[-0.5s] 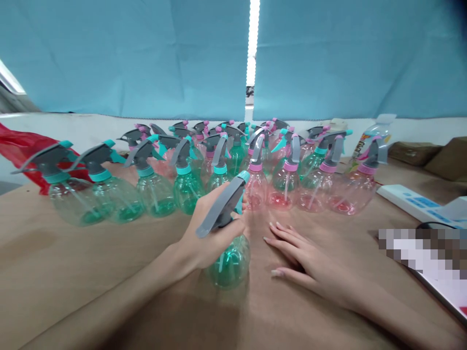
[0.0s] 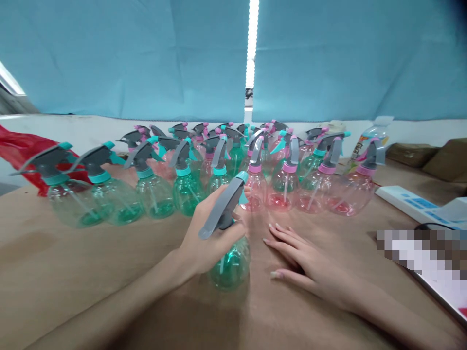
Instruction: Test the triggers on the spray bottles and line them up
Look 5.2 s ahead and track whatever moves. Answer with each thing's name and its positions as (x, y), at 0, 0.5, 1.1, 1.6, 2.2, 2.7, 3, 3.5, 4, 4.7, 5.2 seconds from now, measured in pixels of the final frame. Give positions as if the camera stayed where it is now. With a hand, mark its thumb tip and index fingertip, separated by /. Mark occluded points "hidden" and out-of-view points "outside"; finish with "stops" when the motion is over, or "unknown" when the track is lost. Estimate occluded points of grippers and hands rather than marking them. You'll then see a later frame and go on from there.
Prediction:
green spray bottle with grey trigger head: (228, 246) (229, 246) (229, 245) (229, 248) (216, 252) (136, 267) (65, 287) outside (14, 220) (50, 209) (37, 211)
green spray bottle with grey trigger head: (69, 194) (69, 194) (69, 194) (69, 194) (69, 194) (69, 194) (69, 194) (69, 194) (69, 194) (72, 206) (73, 207)
right hand: (274, 275)/(263, 240) (274, 274)/(263, 240) (272, 278)/(262, 240) (266, 282)/(262, 243) (219, 288)/(224, 247) (133, 314)/(151, 247) (60, 346)/(97, 264) (30, 271)/(55, 237) (40, 223)/(66, 193) (31, 211)/(72, 185) (39, 218)/(59, 210)

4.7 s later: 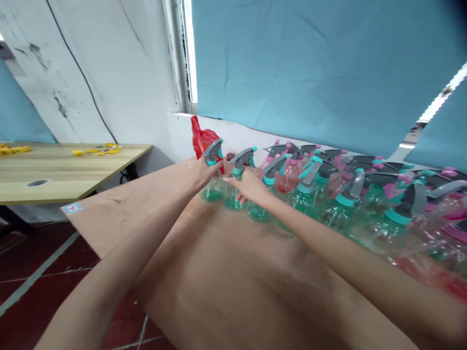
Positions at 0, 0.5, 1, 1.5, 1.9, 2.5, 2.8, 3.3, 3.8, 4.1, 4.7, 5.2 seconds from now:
green spray bottle with grey trigger head: (236, 183) (236, 183) (230, 197) (352, 300) outside outside outside outside outside outside outside outside
left hand: (222, 161)/(219, 157) (221, 164)/(213, 158) (202, 187)/(195, 179) (434, 305)/(398, 239) outside outside outside outside outside outside outside outside
right hand: (224, 178)/(237, 166) (222, 184)/(226, 181) (221, 196)/(228, 186) (353, 317)/(343, 279) outside outside/(429, 303) outside/(435, 307) outside/(443, 313) unknown

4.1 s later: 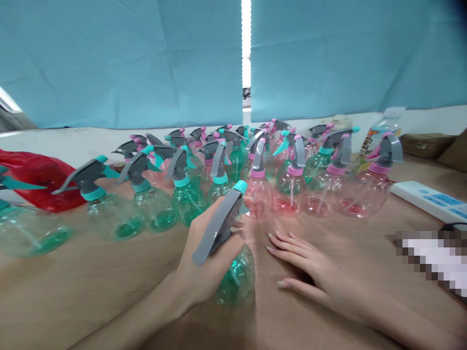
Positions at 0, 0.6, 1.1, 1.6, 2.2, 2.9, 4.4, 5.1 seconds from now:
left hand: (241, 235)/(249, 217) (240, 231)/(248, 212) (244, 235)/(253, 209) (242, 237)/(252, 210) (239, 239)/(256, 209) (242, 236)/(253, 207) (236, 228)/(242, 218) (246, 221)/(252, 203)

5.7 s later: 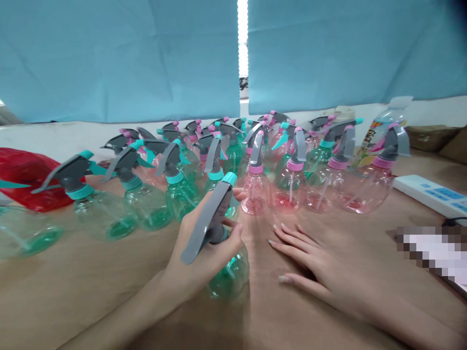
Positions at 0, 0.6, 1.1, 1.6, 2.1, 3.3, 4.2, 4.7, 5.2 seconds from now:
left hand: (237, 222)/(244, 205) (251, 229)/(247, 195) (239, 224)/(248, 201) (240, 232)/(251, 199) (238, 233)/(244, 210) (235, 222)/(241, 188) (233, 220)/(240, 193) (234, 220)/(241, 192) unknown

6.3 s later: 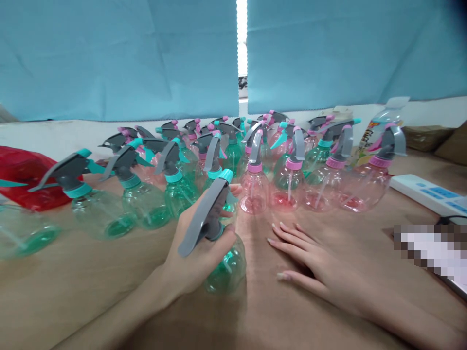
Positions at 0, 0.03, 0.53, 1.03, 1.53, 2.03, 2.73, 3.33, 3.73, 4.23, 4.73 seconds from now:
green spray bottle with grey trigger head: (221, 248) (221, 248) (222, 248) (221, 248) (221, 249) (221, 252) (223, 248) (222, 248) (222, 250) (223, 253) (229, 256)

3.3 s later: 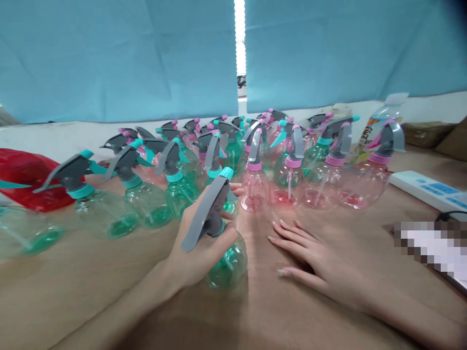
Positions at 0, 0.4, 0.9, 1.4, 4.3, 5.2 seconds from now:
green spray bottle with grey trigger head: (223, 245) (223, 247) (224, 250) (230, 253) (40, 225) (40, 225)
green spray bottle with grey trigger head: (101, 204) (101, 204) (101, 204) (101, 204) (82, 224) outside
left hand: (235, 220)/(246, 195) (233, 224)/(243, 202) (236, 222)/(238, 210) (245, 221)/(250, 185) (19, 252)/(14, 226) (147, 297)/(156, 242)
right hand: (281, 274)/(268, 239) (282, 275)/(268, 238) (282, 275)/(268, 238) (275, 284)/(264, 239) (71, 235)/(108, 192) outside/(144, 329)

